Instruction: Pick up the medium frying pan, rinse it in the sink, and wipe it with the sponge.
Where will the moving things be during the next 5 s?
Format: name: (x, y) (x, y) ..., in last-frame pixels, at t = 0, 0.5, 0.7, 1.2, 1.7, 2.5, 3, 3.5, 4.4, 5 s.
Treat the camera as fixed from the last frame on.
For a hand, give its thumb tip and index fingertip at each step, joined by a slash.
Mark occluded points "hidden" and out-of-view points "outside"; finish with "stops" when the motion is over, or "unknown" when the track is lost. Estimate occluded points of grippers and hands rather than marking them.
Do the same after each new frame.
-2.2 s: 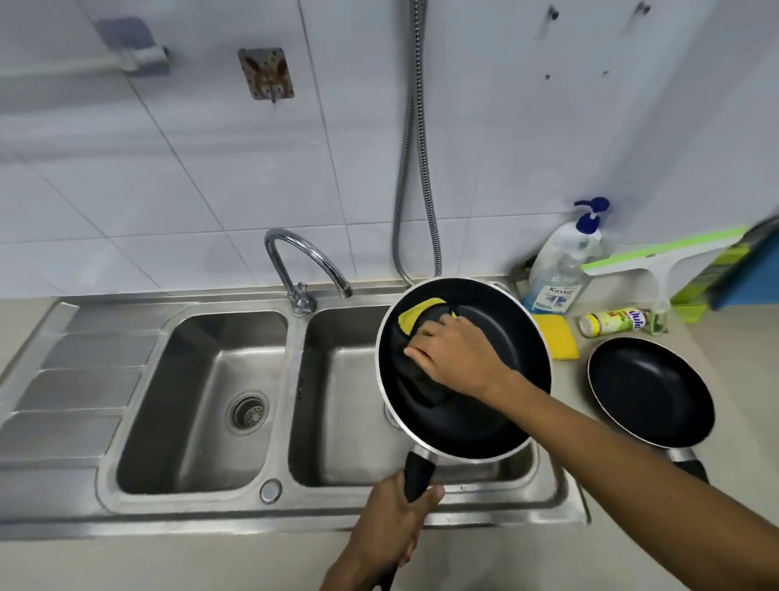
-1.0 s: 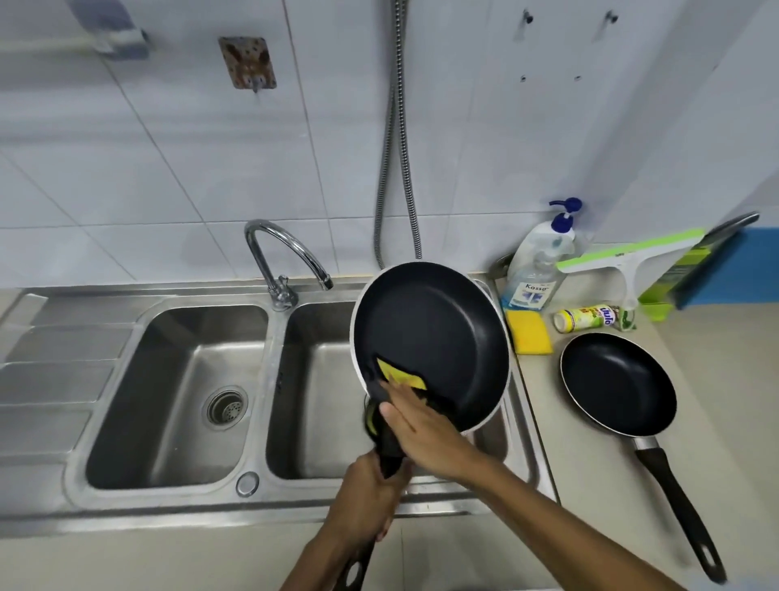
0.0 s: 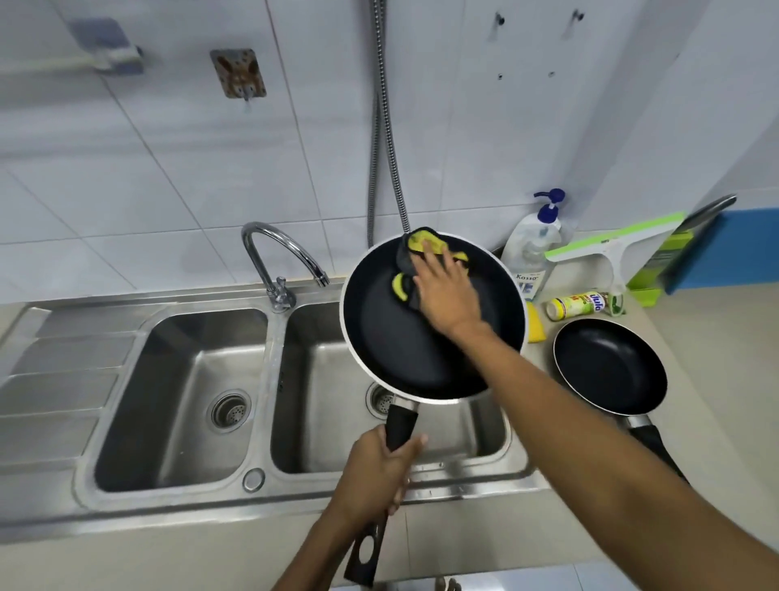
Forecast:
black frying pan with silver rim: (433, 318) (465, 329) (447, 310) (434, 335) (411, 339) (409, 364) (459, 388) (703, 366) outside outside
dark grey and yellow cloth: (422, 264) (398, 301) (463, 253) (372, 367) (559, 487) stops
left hand: (425, 435)/(405, 450) (431, 455)/(413, 463) (432, 428)/(410, 440) (423, 447)/(419, 458) (437, 448)/(425, 476) (493, 467)/(533, 499) (546, 515)/(555, 558) outside outside outside
right hand: (418, 278)/(419, 251) (384, 314)/(385, 281) (456, 272)/(458, 243) (368, 370)/(370, 350) (552, 504)/(554, 478) (524, 543)/(533, 481) outside/(577, 552) outside outside outside

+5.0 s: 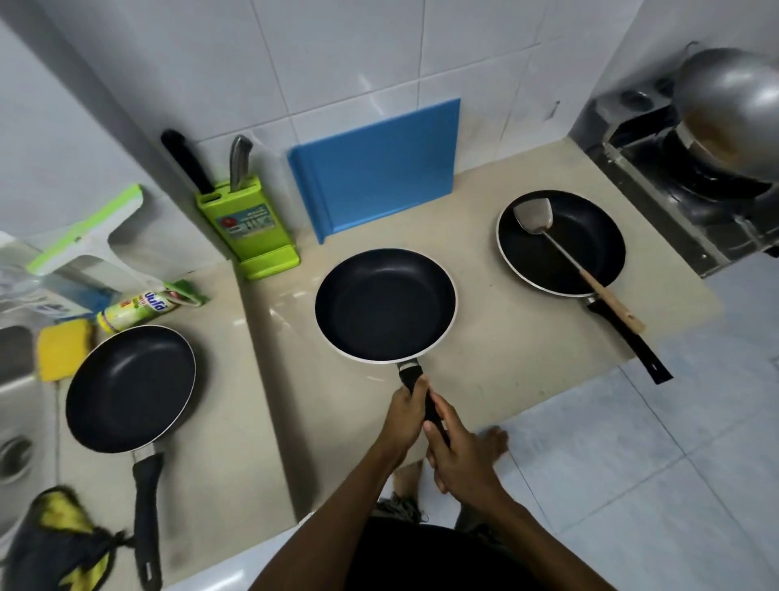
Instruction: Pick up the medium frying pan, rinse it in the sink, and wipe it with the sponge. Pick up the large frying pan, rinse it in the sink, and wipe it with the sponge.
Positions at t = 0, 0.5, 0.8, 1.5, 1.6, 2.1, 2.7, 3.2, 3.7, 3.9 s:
black frying pan with silver rim: (561, 242) (561, 242) (561, 242) (561, 242) (561, 242) (561, 242) (560, 243) (519, 228) (197, 377) (27, 519)
metal spatula with wooden handle: (577, 266) (577, 266) (577, 266) (577, 266) (577, 266) (577, 266) (579, 260) (540, 248) (237, 415) (74, 554)
left hand: (425, 379)/(433, 406) (428, 392)/(440, 409) (426, 403)/(438, 413) (433, 404)/(408, 399) (447, 400)/(415, 382) (611, 310)/(589, 331) (595, 286)/(623, 298) (580, 291)/(626, 302) (278, 478)/(333, 450) outside/(214, 569)
right hand: (423, 420)/(425, 389) (427, 435)/(433, 398) (430, 440)/(432, 399) (443, 436)/(440, 404) (463, 419)/(459, 390) (651, 303)/(656, 295) (645, 299)/(634, 327) (615, 323)/(588, 327) (351, 525)/(326, 512) outside

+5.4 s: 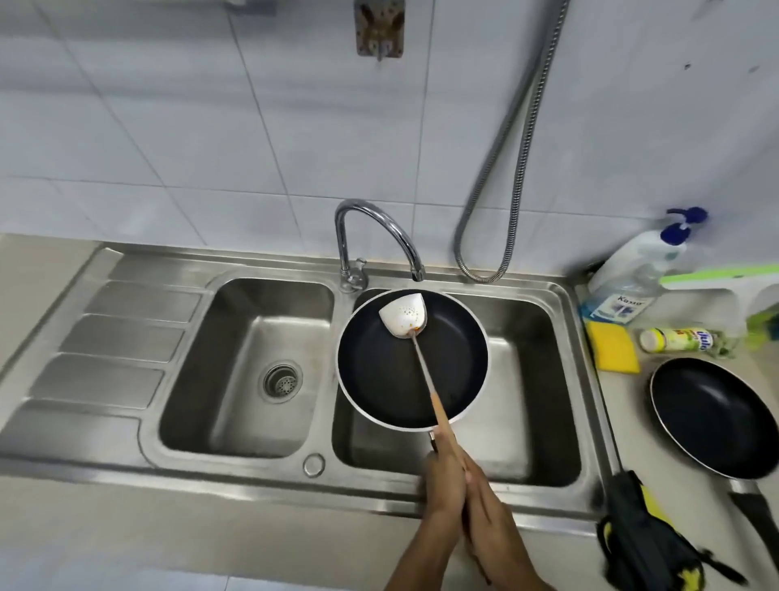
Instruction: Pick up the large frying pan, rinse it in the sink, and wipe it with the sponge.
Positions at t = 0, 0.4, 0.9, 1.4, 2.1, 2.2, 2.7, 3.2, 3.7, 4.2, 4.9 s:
black frying pan with silver rim: (413, 359) (407, 350) (409, 340) stops
metal spatula with wooden handle: (430, 383) (424, 374) (428, 359) (426, 361) (522, 388) (531, 406) (515, 399) stops
left hand: (438, 431)/(464, 464) (429, 414)/(455, 442) (437, 400)/(468, 424) (424, 394)/(470, 414) (419, 388)/(455, 413) (420, 387)/(456, 413) (423, 386)/(458, 413) (425, 385)/(457, 409) (418, 389)/(455, 414) (440, 383)/(423, 420) (377, 292)/(367, 253)
right hand: (463, 486)/(455, 473) (455, 449)/(442, 432) (465, 428)/(448, 416) (442, 417)/(452, 417) (531, 472)/(542, 478) (534, 474)/(545, 482) (516, 428)/(527, 440) (505, 426)/(516, 415) (445, 446)/(454, 428) (445, 443)/(453, 438) (440, 454)/(456, 415)

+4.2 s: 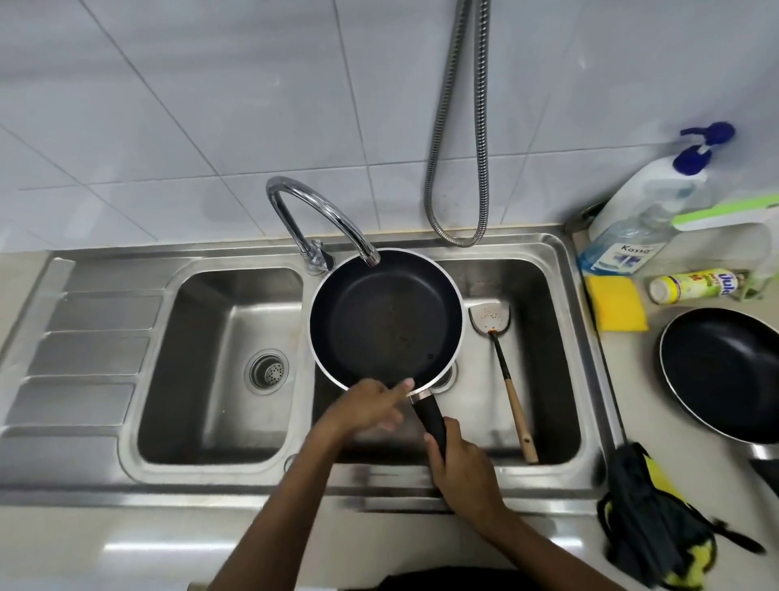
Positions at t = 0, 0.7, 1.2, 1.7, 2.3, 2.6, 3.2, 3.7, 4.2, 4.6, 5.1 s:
chrome faucet lever: (318, 253) (324, 257) (319, 263) (319, 269) (322, 273) (323, 273) (323, 273) (324, 264) (321, 261) stops
left hand: (414, 375)/(402, 413) (340, 276)/(322, 233) (333, 307)/(313, 266) (340, 325)/(315, 286) (337, 331)/(319, 297) (337, 332)/(322, 299) (335, 330)/(322, 297) (318, 306)/(322, 270) (302, 247)/(323, 213) (320, 245)/(324, 210) (440, 412)/(432, 438)
right hand: (429, 434)/(439, 426) (425, 445)/(439, 402) (424, 456)/(439, 408) (426, 457)/(441, 410) (426, 452)/(444, 406) (428, 449)/(447, 404) (424, 457)/(439, 410) (424, 453)/(437, 407) (421, 452)/(436, 404) (425, 440)/(442, 397) (428, 447)/(439, 421)

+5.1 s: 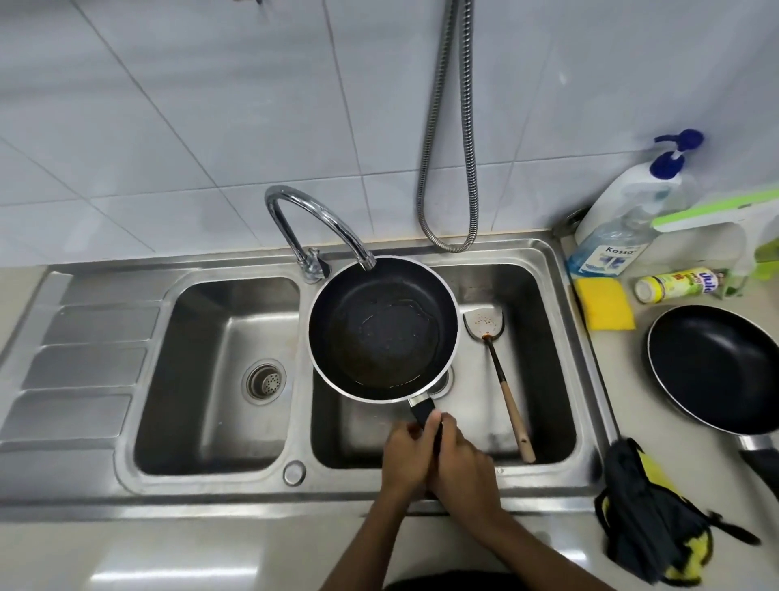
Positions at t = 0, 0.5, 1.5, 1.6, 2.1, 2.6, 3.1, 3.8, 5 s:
black frying pan with silver rim: (383, 329) (385, 330) (387, 329) (390, 328) (414, 331) (419, 327) (413, 329) stops
yellow and green sponge: (604, 303) (604, 303) (589, 291) (544, 297) (378, 309) (367, 351) (433, 341) (432, 345) (425, 301)
left hand: (437, 412)/(430, 439) (454, 401)/(452, 419) (427, 423)/(421, 437) (422, 428)/(416, 443) (420, 448)/(410, 459) (420, 445)/(411, 458) (413, 443)/(407, 459) (414, 442)/(405, 458) (406, 440)/(394, 460)
right hand: (427, 448)/(436, 422) (428, 448)/(444, 413) (580, 307)/(598, 289) (533, 313)/(543, 289) (384, 330)/(372, 313) (379, 373)/(362, 356) (444, 362)/(427, 343) (447, 370)/(429, 350) (435, 321)/(422, 304)

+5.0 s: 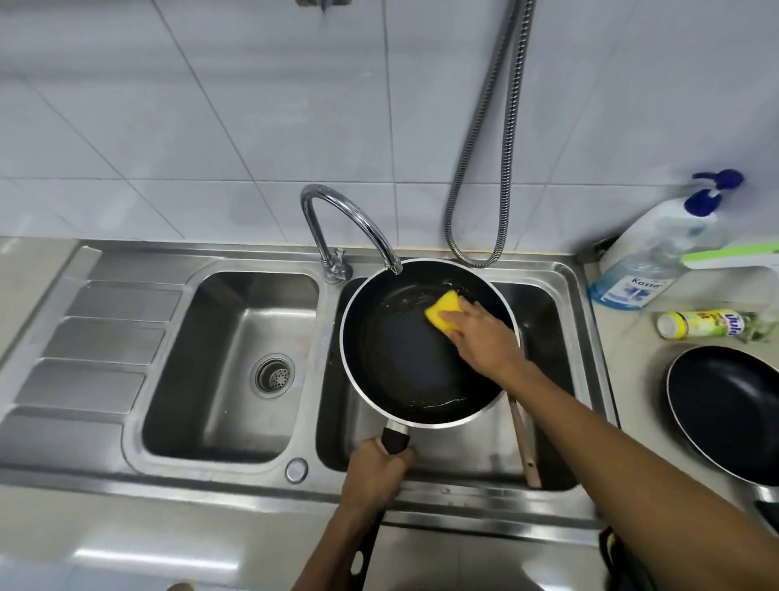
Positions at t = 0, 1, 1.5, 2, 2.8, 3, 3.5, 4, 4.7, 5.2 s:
black frying pan with silver rim: (430, 342) (447, 342) (426, 341) (418, 348) (357, 343) (342, 354) (338, 355) (340, 352) (374, 368) (421, 363)
yellow and green sponge: (444, 312) (386, 345) (429, 365) (413, 317) (423, 338) (459, 331) (443, 346) (482, 339) (544, 328) (617, 330)
left hand: (413, 449)/(399, 467) (426, 452)/(414, 470) (412, 453)/(400, 469) (410, 468)/(401, 483) (366, 470)/(360, 483) (358, 475)/(355, 494) (356, 475)/(352, 497) (358, 476)/(351, 494) (388, 487)/(375, 507) (427, 480)/(418, 498)
right hand: (453, 333)/(441, 315) (401, 364)/(379, 347) (440, 392)/(422, 369) (412, 344)/(408, 319) (426, 319)/(413, 300) (459, 304)/(453, 304) (446, 336)/(441, 351) (447, 325)/(441, 342) (528, 333)/(553, 318) (593, 335)/(631, 322)

